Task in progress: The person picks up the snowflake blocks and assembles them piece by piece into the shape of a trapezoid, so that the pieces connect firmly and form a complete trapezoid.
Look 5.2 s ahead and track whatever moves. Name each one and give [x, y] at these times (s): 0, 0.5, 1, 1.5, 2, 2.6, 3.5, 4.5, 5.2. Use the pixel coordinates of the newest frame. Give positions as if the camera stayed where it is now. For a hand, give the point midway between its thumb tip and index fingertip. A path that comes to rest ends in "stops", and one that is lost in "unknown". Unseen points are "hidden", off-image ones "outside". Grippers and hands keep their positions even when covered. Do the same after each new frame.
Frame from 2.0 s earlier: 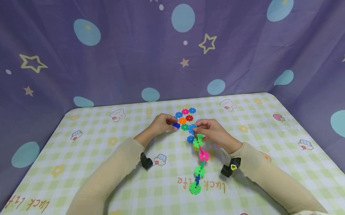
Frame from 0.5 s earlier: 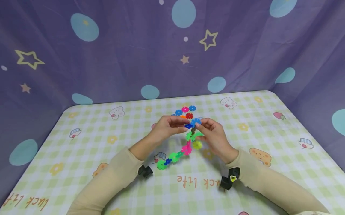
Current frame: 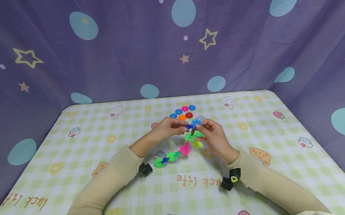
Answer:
multicolored snowflake block chain: [185, 149] [181, 144] [179, 143] [180, 143] [179, 147] [183, 153] [186, 155] stops
dark blue snowflake block: [189, 127] [187, 128] [186, 130] [187, 132] [187, 133] [192, 137] [195, 138] [197, 141] [197, 141]
left hand: [184, 127] [184, 128] [186, 130] [187, 132] [187, 135] [170, 119] [169, 116] [171, 120] [172, 121]
right hand: [193, 126] [191, 128] [191, 133] [191, 135] [192, 135] [196, 137] [194, 136] [191, 141] [191, 142]

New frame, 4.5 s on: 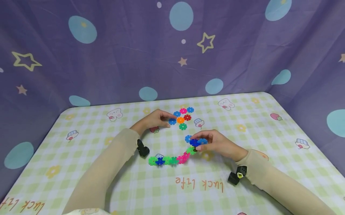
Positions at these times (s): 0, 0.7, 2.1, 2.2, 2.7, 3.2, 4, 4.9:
multicolored snowflake block chain: [184, 157] [184, 157] [181, 153] [181, 152] [180, 151] [181, 150] [180, 149] [181, 152]
light blue snowflake block: [172, 121] [172, 124] [180, 137] [181, 138] [182, 137] [183, 137] [186, 138] [187, 138]
left hand: [170, 122] [171, 124] [177, 136] [177, 137] [179, 136] [179, 136] [182, 137] [182, 136]

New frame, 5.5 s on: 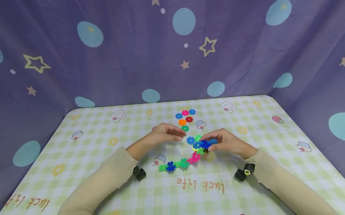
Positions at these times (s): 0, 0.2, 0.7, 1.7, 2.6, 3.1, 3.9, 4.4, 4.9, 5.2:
light blue snowflake block: [191, 140] [191, 140] [191, 140] [190, 139] [188, 145] [187, 148] [188, 145] [190, 146] [191, 149] [191, 148]
left hand: [180, 136] [182, 137] [188, 140] [187, 139] [185, 146] [184, 148] [185, 146] [187, 146] stops

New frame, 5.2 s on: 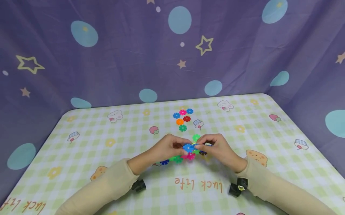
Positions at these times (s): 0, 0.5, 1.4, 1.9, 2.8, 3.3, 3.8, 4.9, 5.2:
multicolored snowflake block chain: [189, 156] [194, 157] [199, 162] stops
light blue snowflake block: [196, 146] [200, 146] [203, 151] [203, 150] [205, 150] [206, 151] [205, 151] [206, 146] [203, 147]
light blue snowflake block: [189, 148] [193, 147] [196, 154] [197, 154] [200, 152] [200, 152] [200, 152] [200, 147] [198, 147]
left hand: [186, 149] [182, 142] [192, 147] [191, 148] [188, 148] [187, 149] [186, 149] [186, 143] [185, 140]
right hand: [191, 147] [196, 145] [200, 151] [200, 151] [199, 152] [197, 152] [197, 153] [197, 149] [195, 149]

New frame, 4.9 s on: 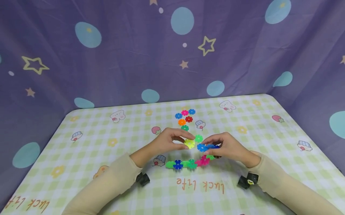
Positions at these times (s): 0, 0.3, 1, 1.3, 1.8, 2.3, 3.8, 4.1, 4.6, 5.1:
yellow snowflake block: [190, 143] [188, 148] [188, 143] [189, 144] [191, 144] [192, 144] [194, 145] [194, 145] [197, 148] [199, 153]
left hand: [188, 144] [187, 141] [185, 136] [186, 137] [188, 143] [188, 144] [190, 145] [190, 145] [190, 146] [191, 138]

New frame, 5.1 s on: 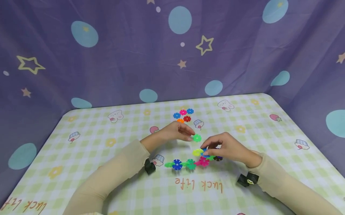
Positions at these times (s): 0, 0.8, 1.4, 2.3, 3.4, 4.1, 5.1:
yellow snowflake block: [197, 153] [196, 151] [196, 150] [194, 147] stops
light green snowflake block: [197, 138] [197, 139] [194, 138] [180, 141] [185, 148] stops
left hand: [189, 137] [193, 138] [191, 137] [176, 141] [180, 147] [183, 150] [184, 147]
right hand: [199, 152] [197, 152] [196, 151] [194, 148] [193, 148] [192, 148] [188, 146]

